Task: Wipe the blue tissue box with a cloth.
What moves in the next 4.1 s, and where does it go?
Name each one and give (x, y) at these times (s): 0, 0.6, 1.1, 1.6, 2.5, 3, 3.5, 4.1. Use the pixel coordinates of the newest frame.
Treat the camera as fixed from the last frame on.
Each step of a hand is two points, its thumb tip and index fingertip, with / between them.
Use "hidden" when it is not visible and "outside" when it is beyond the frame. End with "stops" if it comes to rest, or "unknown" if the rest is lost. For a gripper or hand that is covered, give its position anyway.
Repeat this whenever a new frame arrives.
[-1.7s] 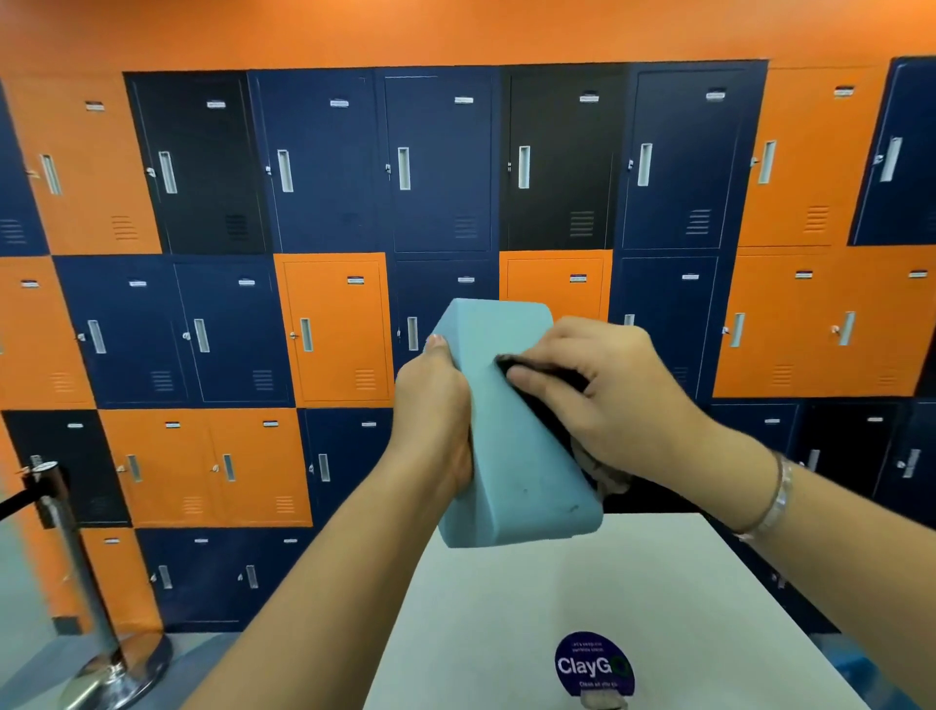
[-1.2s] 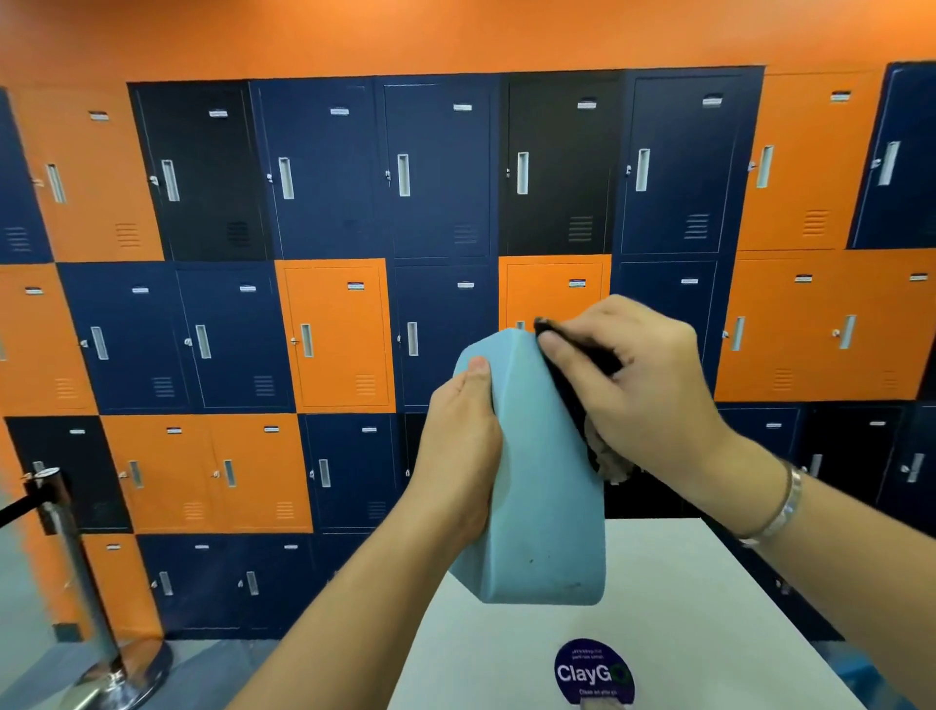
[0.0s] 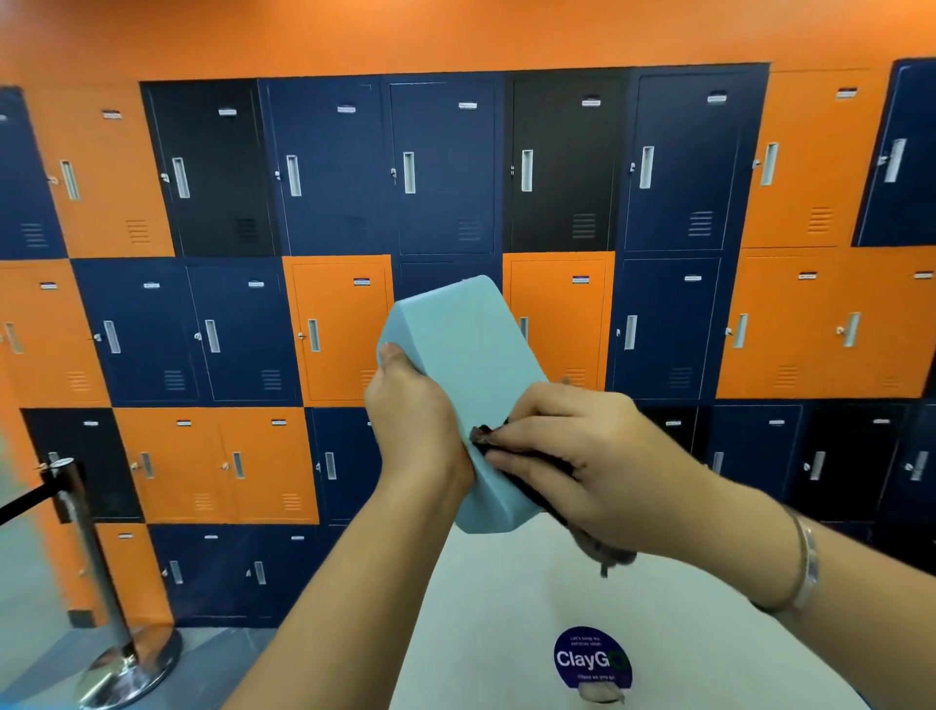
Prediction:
light blue tissue box: (471, 392) (459, 388) (460, 389) (460, 389) (514, 421) (544, 503) (514, 489) (464, 484)
dark cloth: (553, 495) (574, 448) (574, 459) (573, 470) (546, 493) (540, 446) (532, 458) (504, 566)
left hand: (391, 343)/(437, 359) (374, 364)/(416, 382) unknown
right hand: (506, 424)/(499, 420) (522, 405)/(516, 406) unknown

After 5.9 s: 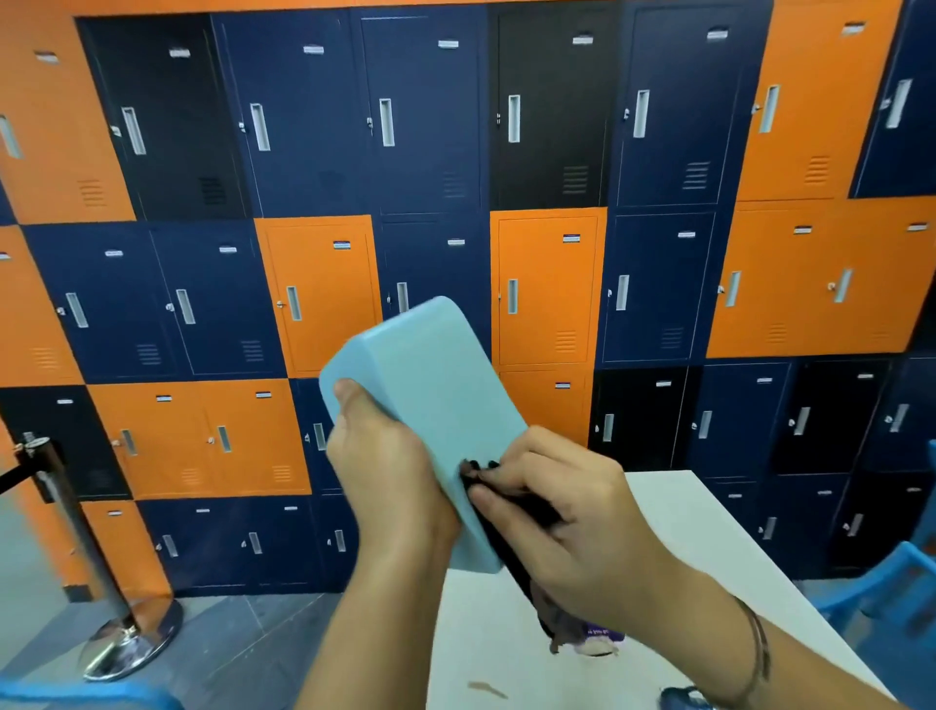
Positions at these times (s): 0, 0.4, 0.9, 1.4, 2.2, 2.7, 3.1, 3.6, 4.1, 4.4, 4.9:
light blue tissue box: (434, 417) (445, 408) (490, 480) (468, 458) (458, 430) (451, 413) (514, 477) (504, 452) (508, 448) (531, 481) (531, 491)
dark cloth: (524, 549) (534, 512) (499, 491) (498, 464) (536, 477) (561, 486) (567, 433) (585, 480) (655, 544) (663, 555) (635, 568)
left hand: (367, 382)/(433, 396) (364, 359)/(430, 373) (436, 411)/(493, 401) (399, 370)/(454, 383) unknown
right hand: (482, 469)/(491, 481) (502, 439)/(515, 460) (458, 432)/(457, 438) (466, 443)/(466, 443) unknown

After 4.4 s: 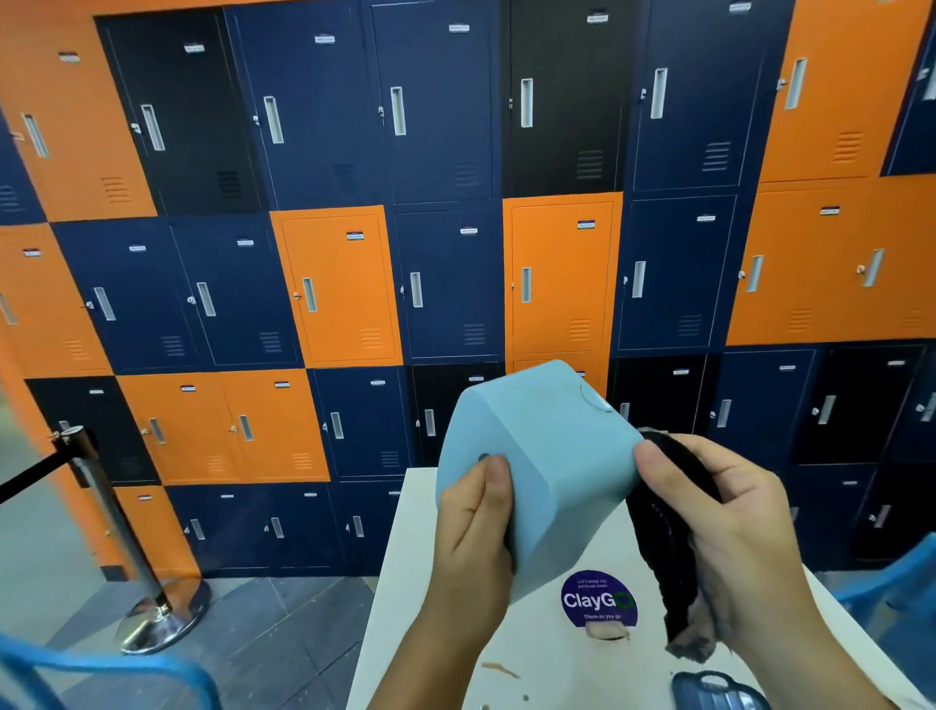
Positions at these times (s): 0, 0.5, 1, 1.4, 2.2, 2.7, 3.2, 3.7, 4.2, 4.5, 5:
light blue tissue box: (538, 466) (538, 476) (513, 458) (507, 465) (541, 470) (542, 474) (536, 480) (473, 444) (496, 449) (476, 454) (495, 468)
dark cloth: (670, 539) (641, 552) (591, 574) (611, 547) (656, 483) (604, 438) (615, 483) (544, 492) (523, 405) (506, 433) (529, 431)
left hand: (511, 447)/(542, 491) (489, 407)/(518, 468) (485, 439)/(513, 523) (484, 458)/(517, 528) (497, 447)/(541, 536) (498, 433)/(525, 517) (507, 420)/(535, 508) (456, 392)/(486, 473) (456, 359)/(470, 435) (451, 366)/(468, 438) (447, 385)/(457, 455)
right hand: (645, 455)/(627, 452) (625, 468)/(618, 470) (585, 481)/(586, 498) (571, 478)/(562, 485) (592, 415)/(588, 426) (564, 426)/(556, 431) (522, 387)/(529, 401) (484, 380)/(500, 401) (481, 328)/(490, 354) (471, 339)/(483, 360) (483, 358)/(497, 378)

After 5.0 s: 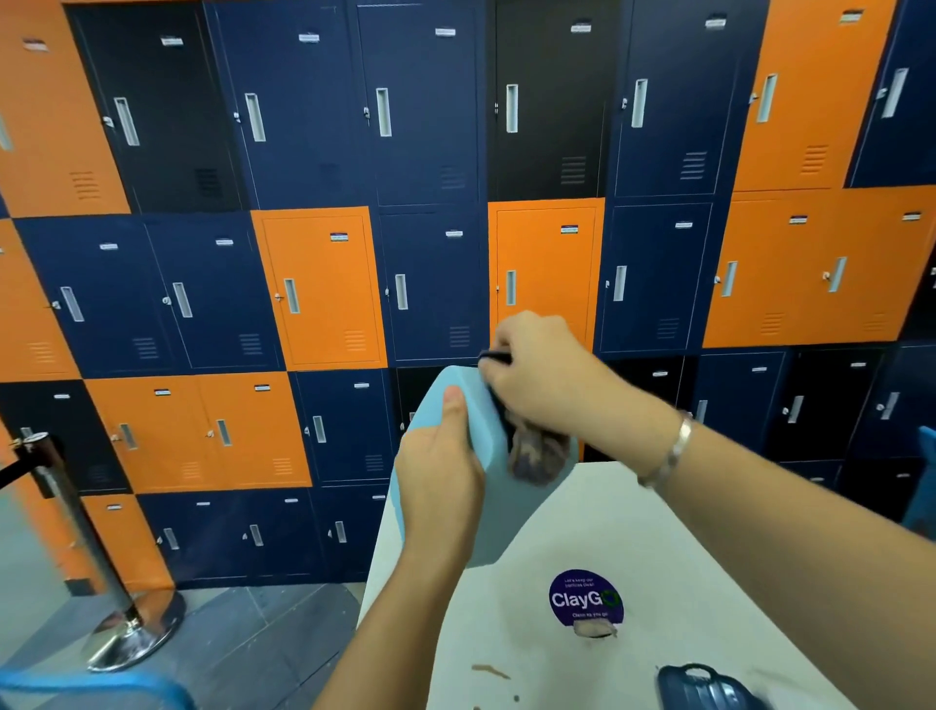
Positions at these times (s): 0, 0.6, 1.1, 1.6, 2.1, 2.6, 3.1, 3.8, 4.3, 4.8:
light blue tissue box: (493, 468) (494, 505) (499, 477) (535, 480) (527, 478) (540, 487) (539, 497) (507, 509) (507, 499) (507, 497)
dark cloth: (526, 432) (510, 465) (533, 441) (562, 421) (581, 439) (577, 434) (557, 432) (561, 488) (564, 508) (651, 527)
left hand: (445, 387)/(456, 456) (458, 399)/(483, 454) (463, 389)/(480, 458) (489, 397)/(509, 457) (488, 408)/(504, 464) (487, 411)/(504, 474) (478, 410)/(498, 481) (482, 426)/(505, 487) (480, 424)/(502, 488) (471, 474)/(510, 518)
right hand: (480, 360)/(496, 380) (469, 373)/(482, 391) (493, 363)/(509, 384) (517, 372)/(536, 390) (521, 384)/(544, 401) (501, 386)/(530, 406) (486, 383)/(512, 404) (502, 404)/(533, 421) (508, 424)/(537, 447) (589, 452)/(578, 479)

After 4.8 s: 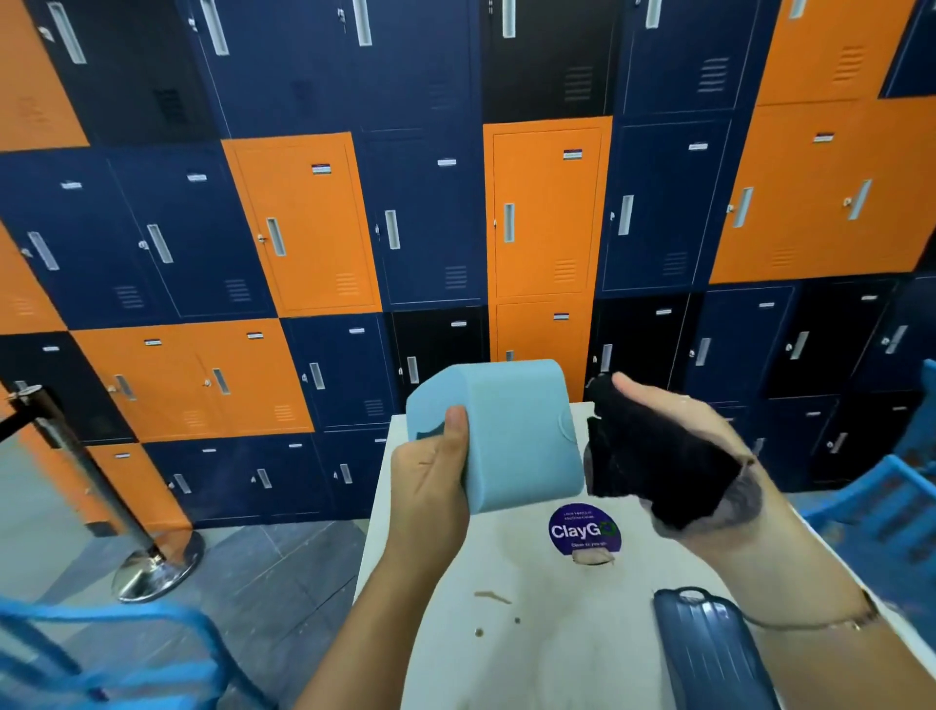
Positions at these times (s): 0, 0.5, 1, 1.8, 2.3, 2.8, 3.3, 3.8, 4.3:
light blue tissue box: (505, 435) (528, 446) (531, 441) (522, 474) (517, 485) (494, 487) (488, 462) (482, 440) (471, 414)
dark cloth: (661, 461) (652, 541) (637, 586) (697, 545) (626, 597) (595, 607) (600, 543) (585, 542) (583, 536)
left hand: (465, 412)/(509, 456) (482, 434)/(491, 469) (457, 407)/(483, 427) (483, 436)/(507, 452) (481, 456)/(491, 468) (458, 477)/(472, 473) (453, 456)/(468, 439) (446, 436)/(463, 416) (442, 421)/(454, 395)
right hand: (595, 384)/(582, 414) (585, 442)/(577, 463) (582, 509)/(580, 520) (657, 471)/(651, 495) (611, 512)/(597, 508) (582, 505)/(575, 503) (579, 467)/(571, 471) (564, 457)/(556, 455) (554, 433)/(546, 430)

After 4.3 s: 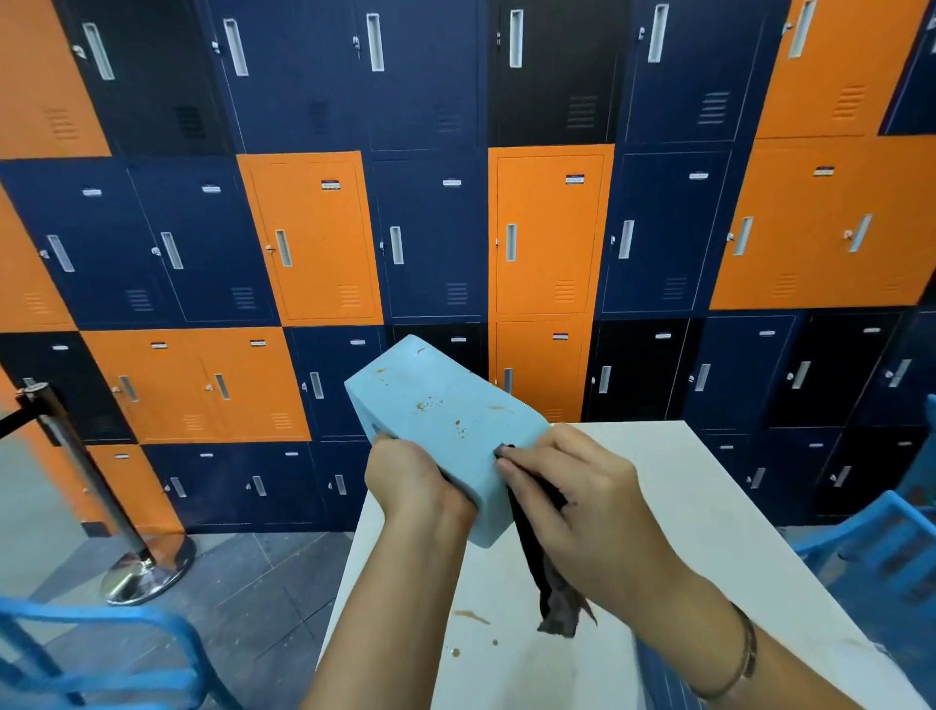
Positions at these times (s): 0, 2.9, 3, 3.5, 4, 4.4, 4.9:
light blue tissue box: (446, 427) (483, 491) (490, 486) (511, 492) (509, 493) (509, 516) (493, 510)
dark cloth: (544, 553) (645, 433) (639, 455) (628, 472) (598, 520) (601, 529) (606, 602)
left hand: (418, 433)/(430, 408) (435, 440)/(451, 472) (432, 439)/(448, 475) (456, 441)/(463, 517) (466, 420)/(500, 482) (486, 430)/(523, 478) (490, 453)/(491, 485)
right hand: (522, 449)/(516, 447) (617, 346)/(603, 361) (612, 361)/(598, 374) (594, 388)/(579, 390) (587, 462)/(580, 450) (574, 478)/(557, 459) (551, 517)/(530, 513)

